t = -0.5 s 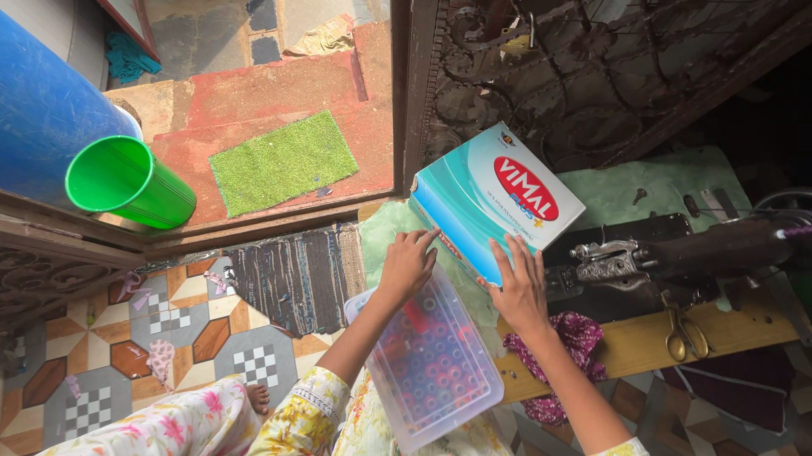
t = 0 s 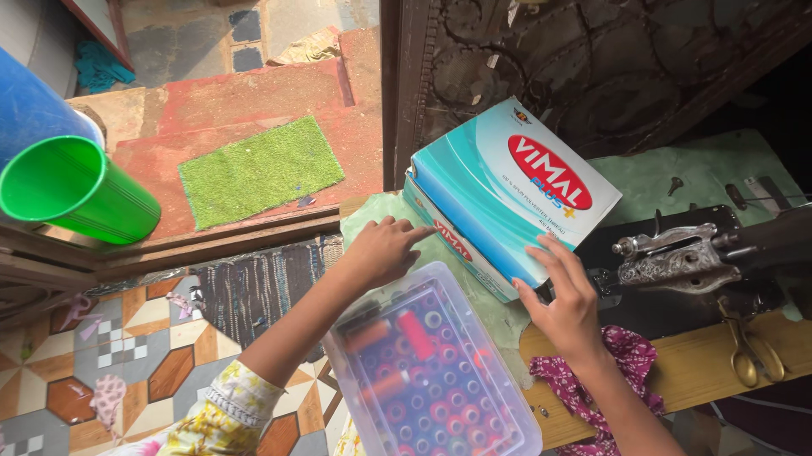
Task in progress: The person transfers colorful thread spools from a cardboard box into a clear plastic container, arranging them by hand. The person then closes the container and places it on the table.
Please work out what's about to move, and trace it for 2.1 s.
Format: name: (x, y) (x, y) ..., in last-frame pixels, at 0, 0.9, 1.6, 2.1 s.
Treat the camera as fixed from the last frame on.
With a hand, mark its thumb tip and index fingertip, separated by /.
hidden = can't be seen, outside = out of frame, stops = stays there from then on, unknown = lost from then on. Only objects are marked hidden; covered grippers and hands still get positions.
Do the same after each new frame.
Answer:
left hand: (419, 256)/(437, 228) (422, 203)/(432, 183) (406, 177)/(422, 171) (363, 247)/(377, 229)
right hand: (518, 282)/(530, 249) (502, 288)/(506, 262) (504, 284)/(499, 253) (556, 354)/(543, 309)

